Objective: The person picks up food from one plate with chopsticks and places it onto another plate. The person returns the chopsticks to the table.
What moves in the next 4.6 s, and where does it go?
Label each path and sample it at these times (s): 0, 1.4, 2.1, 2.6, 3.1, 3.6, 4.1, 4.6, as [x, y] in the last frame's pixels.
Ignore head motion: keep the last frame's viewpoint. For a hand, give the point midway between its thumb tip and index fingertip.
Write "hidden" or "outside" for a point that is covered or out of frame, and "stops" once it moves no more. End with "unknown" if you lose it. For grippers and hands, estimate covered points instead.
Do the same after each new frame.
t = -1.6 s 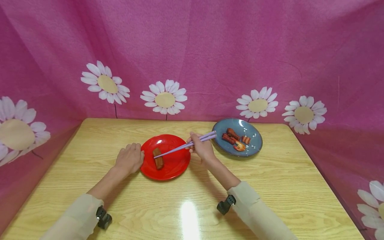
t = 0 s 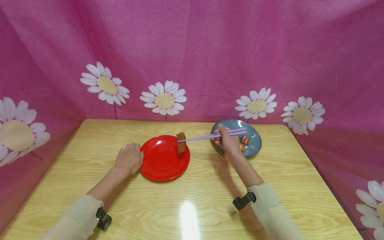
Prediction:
purple chopsticks: [212, 136] [247, 130] [261, 131] [268, 132] [271, 132] [272, 132] [269, 131] [264, 130]
brown rectangular meat piece: [181, 143] [213, 132] [227, 130] [234, 128] [239, 127] [241, 127] [240, 128] [238, 128]
right hand: [219, 128] [252, 124] [265, 125] [271, 126] [274, 127] [275, 127] [273, 126] [268, 123]

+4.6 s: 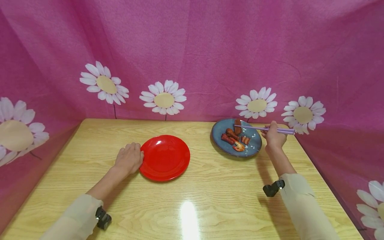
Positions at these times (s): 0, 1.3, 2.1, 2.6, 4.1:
purple chopsticks: [265, 129] [266, 128] [261, 128] [250, 131] [237, 153]
right hand: [268, 123] [268, 122] [264, 120] [252, 123] [235, 151]

